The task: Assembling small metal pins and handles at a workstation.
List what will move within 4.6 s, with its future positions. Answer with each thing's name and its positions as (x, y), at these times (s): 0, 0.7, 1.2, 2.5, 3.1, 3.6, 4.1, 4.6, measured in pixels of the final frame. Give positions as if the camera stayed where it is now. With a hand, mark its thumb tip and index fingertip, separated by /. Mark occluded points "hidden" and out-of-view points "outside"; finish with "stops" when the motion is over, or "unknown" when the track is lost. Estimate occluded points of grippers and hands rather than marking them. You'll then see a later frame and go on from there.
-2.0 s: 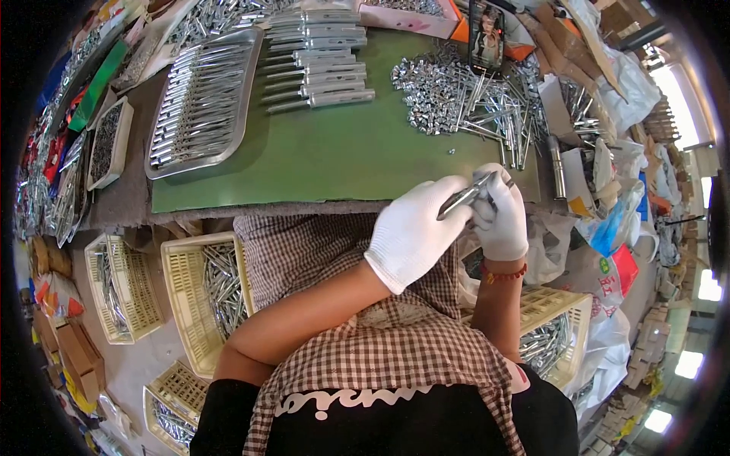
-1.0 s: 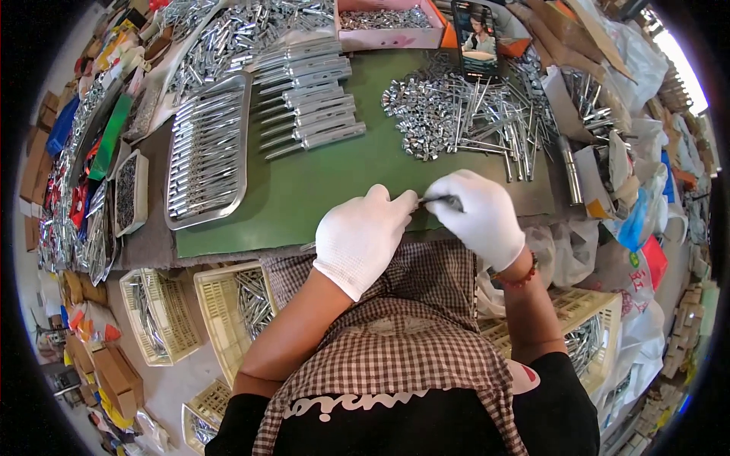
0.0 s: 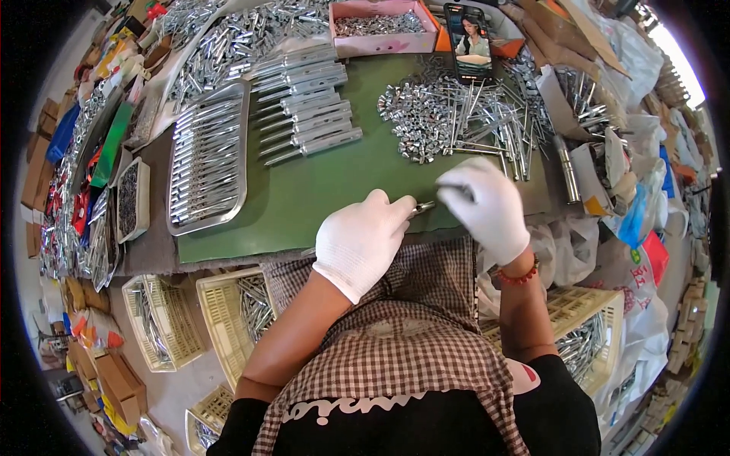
chrome handle with thin shaft: (317, 145) (317, 145) (317, 145) (317, 145) (317, 145) (317, 145) (319, 142) (342, 178)
small dark metal driver tool: (461, 190) (469, 183) (450, 207) (465, 176) (461, 180) (457, 176) (453, 173) (452, 186)
left hand: (400, 224)/(404, 210) (402, 225)/(406, 210) (402, 224)/(407, 208) (405, 223)/(412, 210) (409, 210)/(403, 207) (304, 270)/(298, 249) (343, 154)/(343, 132) (367, 187)/(372, 171)
right hand: (443, 197)/(442, 184) (460, 182)/(460, 175) (437, 211)/(433, 197) (484, 142)/(453, 180) (471, 146)/(455, 186) (486, 180)/(483, 181) (448, 172)/(448, 170) (444, 186)/(429, 171)

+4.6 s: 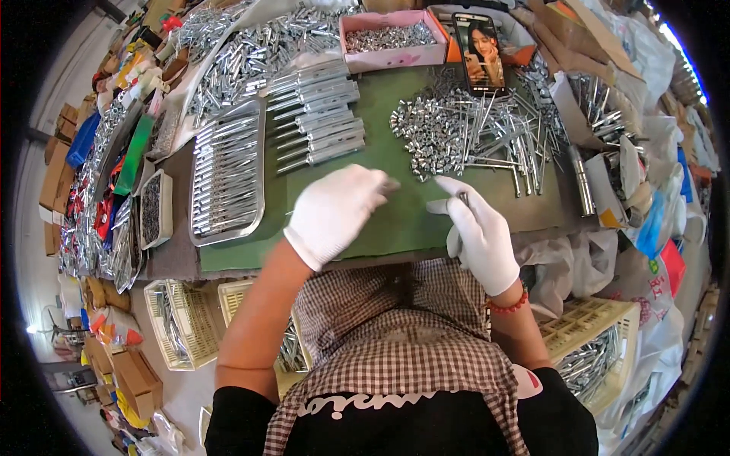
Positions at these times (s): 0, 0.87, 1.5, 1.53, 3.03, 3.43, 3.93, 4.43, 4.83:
chrome handle with thin shaft: (356, 194) (389, 226) (386, 231) (385, 231) (387, 238) (386, 238) (385, 239) (388, 239) (399, 232)
small dark metal driver tool: (463, 202) (461, 209) hidden hidden (463, 213) (448, 226) (448, 219) (462, 202) (477, 195)
left hand: (380, 202)/(385, 186) (399, 228)/(413, 210) (405, 228)/(413, 216) (404, 228)/(412, 216) (407, 232)/(415, 220) (406, 233)/(413, 220) (412, 235)/(417, 216) (413, 236)/(415, 223) (420, 226)/(413, 220)
right hand: (454, 202)/(440, 186) (439, 218)/(436, 209) (444, 112)/(441, 107) (445, 115)/(442, 110) (446, 214)/(446, 206) (440, 225)/(437, 219) (434, 221)/(447, 217) (482, 163)/(450, 199) (497, 170)/(466, 206)

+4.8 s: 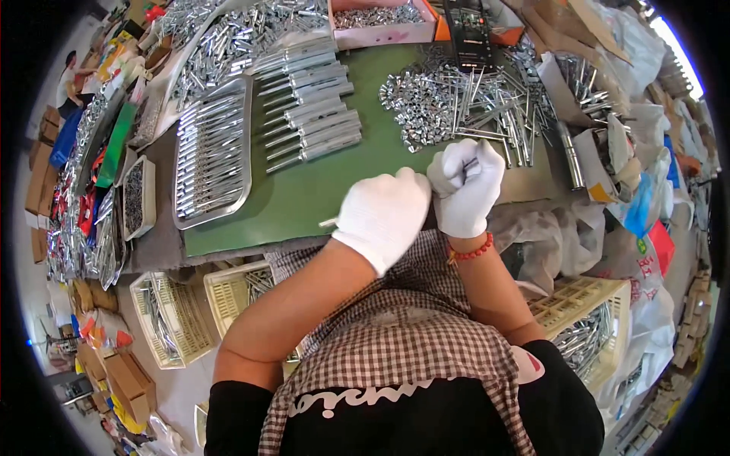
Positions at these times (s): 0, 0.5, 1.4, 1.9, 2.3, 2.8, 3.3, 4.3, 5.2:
chrome handle with thin shaft: (390, 205) (329, 212) hidden hidden hidden hidden hidden hidden hidden
chrome handle with thin shaft: (318, 149) (318, 149) (318, 150) (318, 182) (322, 175) (376, 185) (383, 196) (374, 205) (374, 205)
small dark metal driver tool: (469, 165) (458, 175) (438, 192) (435, 183) (436, 187) (445, 171) (445, 177) (408, 96) (416, 110)
left hand: (411, 200)/(403, 195) (336, 230)/(329, 178) (343, 168)/(341, 147) (333, 173)/(333, 161) (338, 186)/(338, 169) (391, 204)/(389, 179) (381, 204)/(403, 179) (389, 204)/(399, 189) (388, 203)/(397, 188)
right hand: (488, 141)/(458, 177) (414, 185)/(399, 177) (427, 204)/(407, 193) (426, 189)/(409, 175) (427, 190)/(412, 177) (435, 175)/(418, 176) (432, 183)/(430, 185) (410, 99)/(413, 95) (396, 98)/(390, 98)

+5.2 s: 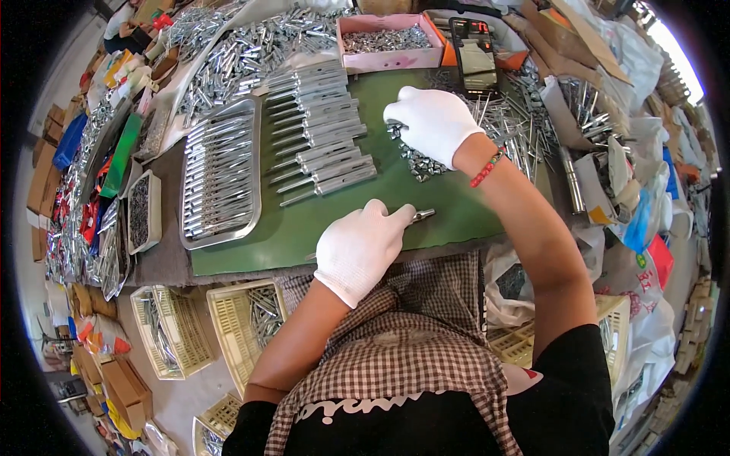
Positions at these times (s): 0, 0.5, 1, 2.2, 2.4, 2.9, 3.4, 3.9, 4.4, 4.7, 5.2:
small dark metal driver tool: (424, 137) (429, 148) (427, 213) (451, 174) (461, 189) (445, 226) (443, 223) (448, 217) (453, 200) (472, 197) (454, 197)
left hand: (395, 228)/(405, 214) (395, 226)/(405, 213) (394, 227)/(402, 213) (395, 230)/(404, 218) (398, 234)/(405, 221) (403, 237)/(408, 223) (409, 243)/(416, 218) (407, 239)/(414, 218) (408, 238)/(409, 226) (416, 226)/(409, 224) (286, 272)/(284, 249)
right hand: (405, 123)/(399, 123) (419, 157)/(411, 145) (422, 209)/(416, 199) (444, 178)/(447, 173) (450, 194)/(453, 187) (434, 225)/(433, 218) (431, 224)/(441, 220) (434, 220)/(443, 211) (470, 166)/(446, 213) (496, 168)/(462, 204) (458, 169)/(436, 192)

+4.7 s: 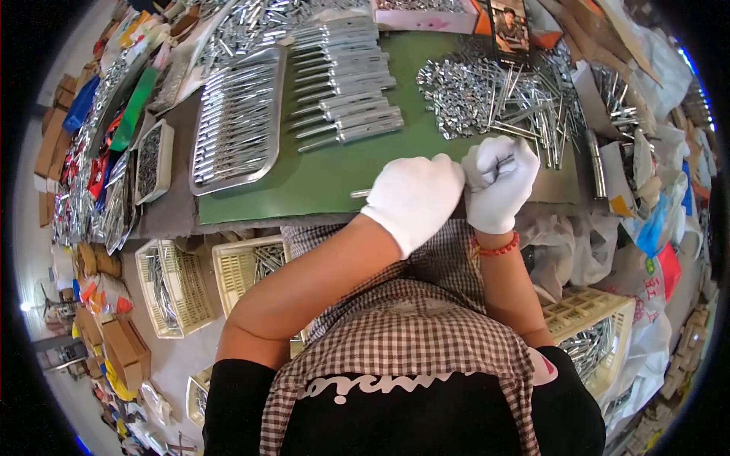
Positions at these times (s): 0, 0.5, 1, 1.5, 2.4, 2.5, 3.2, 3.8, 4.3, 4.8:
chrome handle with thin shaft: (354, 135) (354, 135) (356, 145) (400, 181) (408, 189) (408, 189) (410, 193) stops
small dark metal driver tool: (502, 163) (484, 161) (484, 153) (472, 164) (482, 121) (480, 120) (495, 141) (482, 142) (462, 187) (473, 178)
left hand: (441, 187)/(434, 185) (301, 223)/(301, 199) (381, 152)/(380, 139) (418, 195)/(423, 168) (423, 188)/(434, 176) (422, 188)/(433, 176) (424, 191)/(436, 180) (426, 190)/(436, 180) (425, 192)/(435, 178) (430, 194)/(440, 176)
right hand: (529, 137)/(492, 169) (490, 134)/(466, 153) (469, 152)/(449, 142) (460, 165)/(448, 178) (476, 127)/(480, 119) (475, 125)/(480, 118) (477, 142)/(483, 136) (474, 147)/(479, 138) (455, 186)/(457, 179) (459, 178)/(470, 172)

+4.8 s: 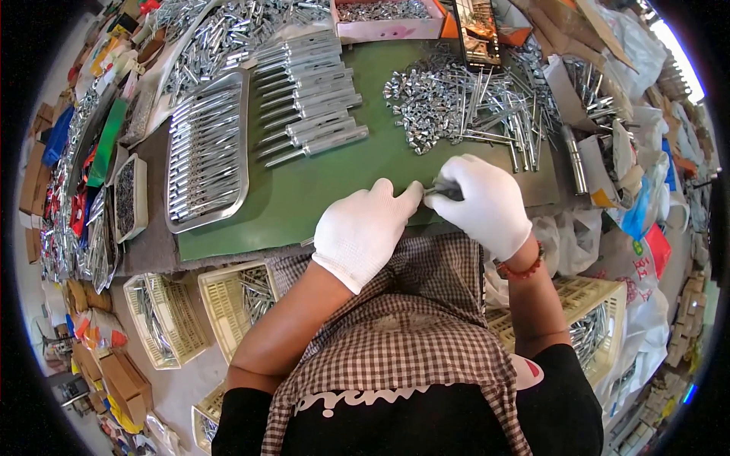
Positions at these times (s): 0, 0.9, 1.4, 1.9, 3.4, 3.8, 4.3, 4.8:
chrome handle with thin shaft: (321, 145) (321, 145) (321, 145) (330, 170) (377, 209) stops
small dark metal driver tool: (447, 189) (482, 172) (467, 171) (452, 171) (484, 102) (478, 114) (466, 134) (445, 183)
left hand: (404, 210)/(413, 190) (396, 209)/(386, 211) (310, 201)/(308, 175) (358, 178)/(355, 162) (392, 208)/(403, 193) (396, 206)/(404, 195) (397, 203)/(407, 191) (397, 203)/(406, 189)
right hand: (432, 192)/(443, 184) (502, 146)/(471, 180) (446, 145)/(428, 164) (444, 170)/(424, 163) (486, 102)/(480, 97) (456, 91)/(455, 88) (459, 136)/(459, 126) (429, 186)/(425, 170)

